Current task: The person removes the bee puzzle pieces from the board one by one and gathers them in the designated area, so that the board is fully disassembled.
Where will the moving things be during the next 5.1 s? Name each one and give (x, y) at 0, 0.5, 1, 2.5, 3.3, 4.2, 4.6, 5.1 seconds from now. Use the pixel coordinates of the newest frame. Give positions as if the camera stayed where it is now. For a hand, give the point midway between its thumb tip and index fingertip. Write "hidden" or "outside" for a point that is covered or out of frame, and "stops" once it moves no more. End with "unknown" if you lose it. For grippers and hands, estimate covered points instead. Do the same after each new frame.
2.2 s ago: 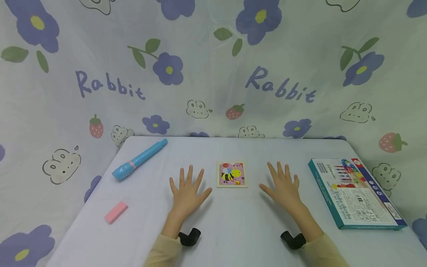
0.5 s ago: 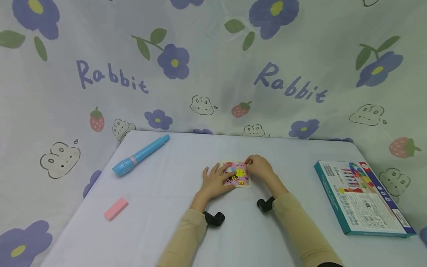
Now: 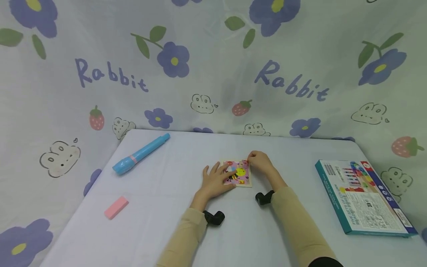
pink corner puzzle piece: (244, 164) (243, 163) (253, 162) (293, 166) stops
right hand: (246, 161) (242, 163) (250, 162) (294, 163) (297, 164) (256, 160) (242, 163) (237, 166)

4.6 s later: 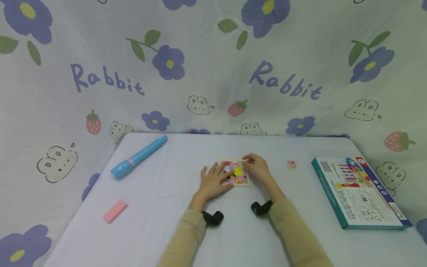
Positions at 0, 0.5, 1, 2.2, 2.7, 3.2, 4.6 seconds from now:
pink edge puzzle piece: (233, 164) (233, 164) (234, 162) (256, 160) (269, 160) (280, 163) hidden
right hand: (240, 162) (234, 166) (234, 165) (258, 158) (272, 158) (283, 162) (260, 159)

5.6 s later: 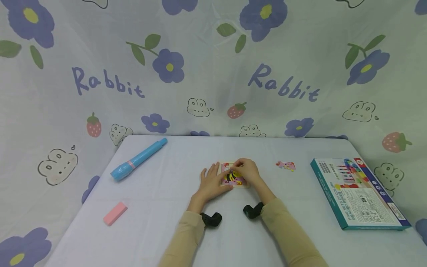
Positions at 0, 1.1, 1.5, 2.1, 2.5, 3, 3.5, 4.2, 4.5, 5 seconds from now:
puzzle piece with red flower: (226, 165) (227, 166) (228, 167) (239, 163) (251, 162) (266, 163) (274, 164) stops
right hand: (229, 169) (224, 171) (223, 169) (235, 164) (249, 162) (266, 161) (275, 162) (270, 162) (261, 164) (248, 167)

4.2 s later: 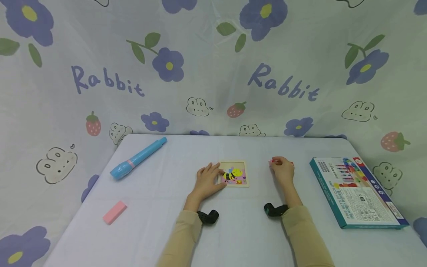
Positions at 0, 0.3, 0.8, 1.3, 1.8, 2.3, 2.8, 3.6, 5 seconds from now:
yellow bee face puzzle piece: (239, 173) (239, 173) (239, 173) (239, 173) (239, 173) (240, 171) (250, 169) (269, 166) (287, 168)
right hand: (270, 161) (260, 163) (248, 166) (241, 171) (240, 173) (241, 171) (251, 169) (270, 165) (290, 166)

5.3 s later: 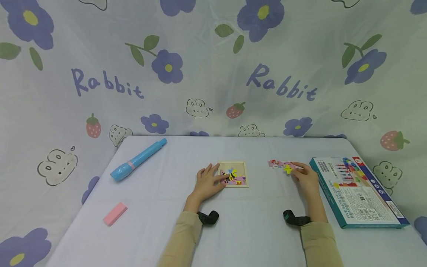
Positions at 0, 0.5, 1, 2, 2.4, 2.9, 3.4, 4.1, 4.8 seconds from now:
right hand: (292, 167) (297, 169) (297, 172) (295, 170) (291, 167) (281, 166) (267, 165) (252, 166) (234, 170)

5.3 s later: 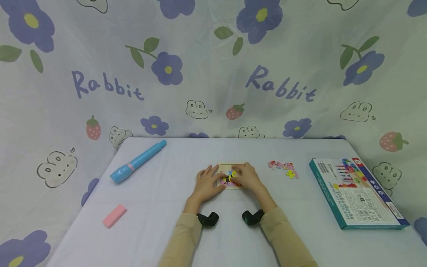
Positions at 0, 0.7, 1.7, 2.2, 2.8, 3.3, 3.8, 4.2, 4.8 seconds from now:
striped bee body puzzle piece: (232, 176) (234, 173) (255, 170) (265, 171) (273, 171) (279, 173) (283, 173) stops
right hand: (228, 174) (229, 171) (251, 168) (262, 169) (273, 170) (280, 171) (285, 172) stops

